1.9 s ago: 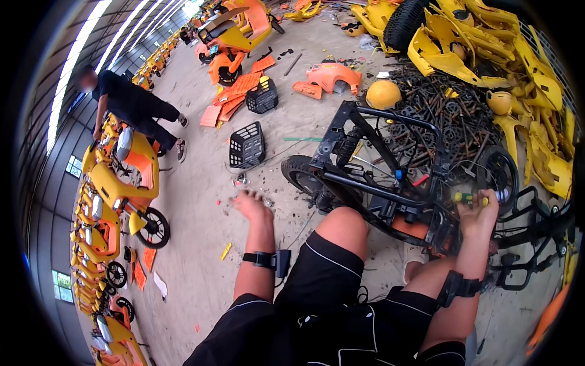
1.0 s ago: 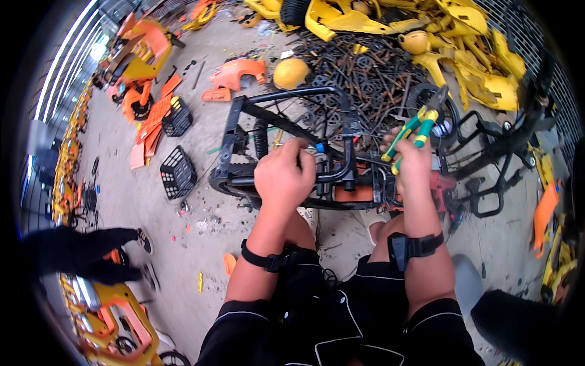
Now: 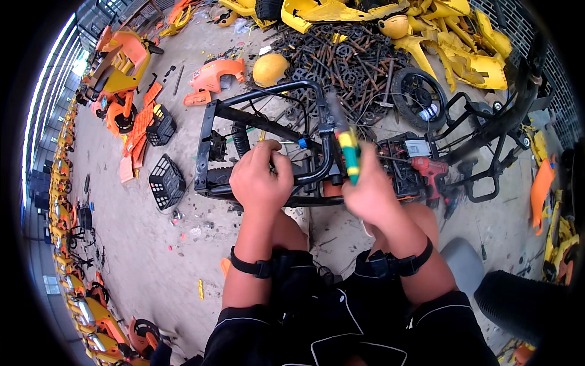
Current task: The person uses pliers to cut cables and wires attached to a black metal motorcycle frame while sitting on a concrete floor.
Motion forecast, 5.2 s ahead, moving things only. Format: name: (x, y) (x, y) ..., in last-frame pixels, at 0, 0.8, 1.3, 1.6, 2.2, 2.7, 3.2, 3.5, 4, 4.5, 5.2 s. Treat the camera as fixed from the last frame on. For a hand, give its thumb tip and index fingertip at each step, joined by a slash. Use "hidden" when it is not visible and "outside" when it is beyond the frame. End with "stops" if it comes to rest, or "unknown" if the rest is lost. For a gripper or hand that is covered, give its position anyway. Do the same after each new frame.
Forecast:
pliers with green and yellow handles: (346, 137) (398, 128) (398, 122) (367, 119) (296, 160) (293, 154) (296, 148) (297, 148) (295, 145) (285, 133) (283, 119)
left hand: (274, 151)/(277, 149) (266, 153)/(273, 148) (265, 156)/(272, 150) (272, 154)/(275, 149) (244, 200)/(238, 168) (254, 190)/(244, 163) (287, 218)/(248, 161) (277, 216)/(241, 157) (265, 208)/(253, 146) (247, 179)/(254, 119) (255, 133)/(270, 98)
right hand: (351, 180)/(360, 141) (383, 153)/(385, 135) (387, 150)/(375, 127) (377, 180)/(343, 127) (271, 222)/(263, 163) (266, 204)/(272, 152) (270, 195)/(273, 151) (279, 186)/(273, 147) (275, 184)/(256, 167) (274, 227)/(255, 210) (270, 212)/(262, 195)

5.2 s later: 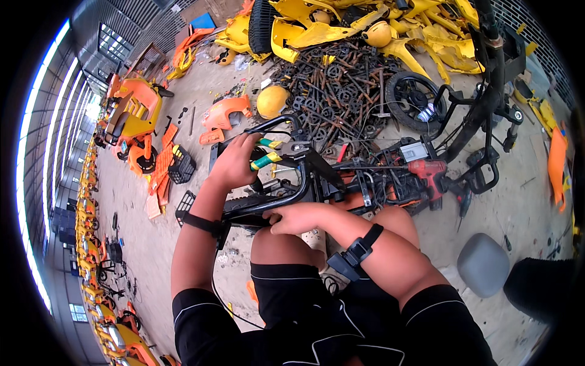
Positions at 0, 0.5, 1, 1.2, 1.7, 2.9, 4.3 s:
pliers with green and yellow handles: (274, 151) (271, 157) (273, 169) (275, 174) (266, 147) (275, 176) (286, 160)
left hand: (253, 166)/(260, 135) (252, 176)/(252, 145) (254, 200)/(243, 171) (262, 208)/(243, 181) (244, 159)/(255, 127) (262, 215)/(242, 185) (273, 190)/(258, 157)
right hand: (272, 231)/(267, 218) (264, 218)/(264, 213) (263, 214)/(260, 212) (259, 214)/(256, 209) (261, 220)/(257, 212) (260, 223)/(254, 219) (277, 219)/(279, 212)

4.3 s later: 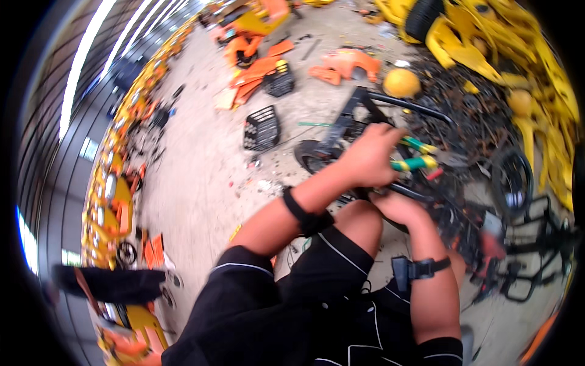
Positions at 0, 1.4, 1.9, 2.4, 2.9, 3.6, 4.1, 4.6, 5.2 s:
pliers with green and yellow handles: (426, 156) (429, 153) (428, 154) (433, 148) (470, 123) (476, 141) (463, 117) (418, 111) (398, 102)
left hand: (396, 172)/(402, 132) (399, 169)/(406, 135) (405, 172)/(406, 131) (401, 157)/(433, 136) (431, 149)/(455, 115) (447, 174)/(463, 138) (437, 160)/(447, 117) (387, 143)/(404, 105) (376, 145)/(380, 105)
right hand: (371, 196)/(373, 190) (384, 187)/(389, 185) (394, 171)/(397, 165) (377, 178)/(383, 168) (262, 267)/(249, 255) (276, 269)/(266, 251) (289, 264)/(281, 242) (371, 210)/(373, 196) (362, 212)/(368, 200)

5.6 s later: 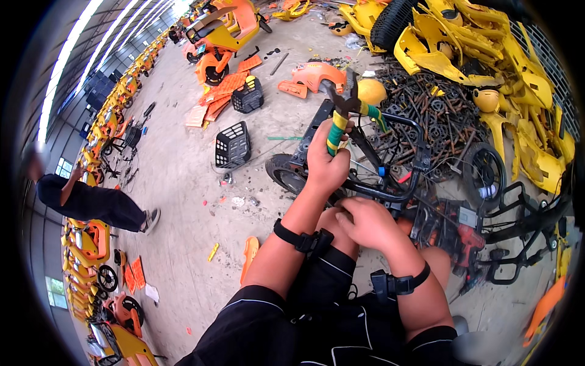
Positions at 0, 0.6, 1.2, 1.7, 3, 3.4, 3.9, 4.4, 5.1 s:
pliers with green and yellow handles: (350, 112) (360, 130) (357, 124) (369, 125) (359, 113) (371, 121) (365, 117) (360, 117) (380, 144)
left hand: (337, 153)/(343, 114) (342, 165)/(360, 129) (342, 161)/(355, 126) (359, 153)/(362, 132) (357, 146)/(359, 119) (358, 153)/(358, 117) (351, 151)/(349, 128) (347, 150)/(355, 130) (354, 154)/(375, 137)
right hand: (339, 217)/(341, 209) (371, 175)/(400, 141) (352, 183)/(373, 146) (352, 186)/(378, 148) (353, 186)/(365, 154) (442, 171)/(456, 158) (428, 169)/(429, 159) (433, 160)/(435, 150) (365, 193)/(366, 183)

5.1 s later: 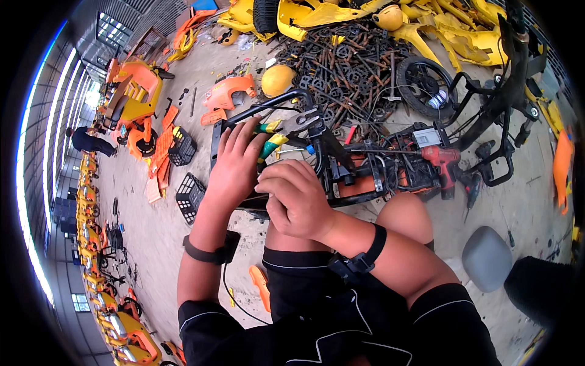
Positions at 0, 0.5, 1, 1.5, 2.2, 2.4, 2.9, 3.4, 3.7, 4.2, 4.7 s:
pliers with green and yellow handles: (274, 135) (279, 132) (281, 131) (282, 123) (280, 128) (289, 133) (292, 143) (291, 138) (291, 118) (287, 131) (285, 149)
left hand: (257, 159)/(264, 133) (262, 154)/(275, 126) (267, 154)/(273, 121) (257, 137)/(277, 101) (258, 144)/(275, 107) (266, 157)/(272, 117) (279, 181)/(268, 145) (272, 169)/(271, 130) (261, 133)/(282, 102) (265, 152)/(271, 117) (275, 185)/(268, 161)
right hand: (274, 195)/(263, 188) (272, 189)/(264, 177) (272, 188)/(261, 176) (271, 192)/(262, 179) (267, 193)/(262, 183) (272, 186)/(263, 179) (279, 179)/(271, 177) (274, 175)/(266, 173) (275, 177)/(266, 175) (274, 178)/(264, 174) (270, 197)/(266, 194)

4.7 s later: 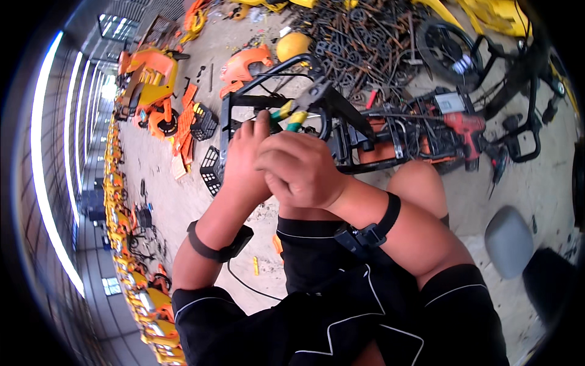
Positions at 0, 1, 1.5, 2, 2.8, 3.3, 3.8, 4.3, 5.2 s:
pliers with green and yellow handles: (292, 113) (288, 105) (282, 98) (281, 90) (280, 106) (277, 75) (282, 100) (284, 104) (276, 94)
left hand: (283, 151)/(275, 127) (272, 141)/(275, 104) (264, 124)/(266, 83) (268, 105)/(274, 71) (265, 136)/(266, 101) (260, 79)/(284, 51) (268, 134)/(267, 98) (270, 140)/(269, 102) (261, 120)/(263, 85)
right hand: (271, 164)/(265, 161) (264, 152)/(260, 151) (274, 157)/(265, 152) (271, 148)/(262, 145) (278, 149)/(271, 145) (269, 149)/(262, 143) (270, 147)/(263, 146) (291, 148)/(283, 150) (284, 150)/(280, 150)

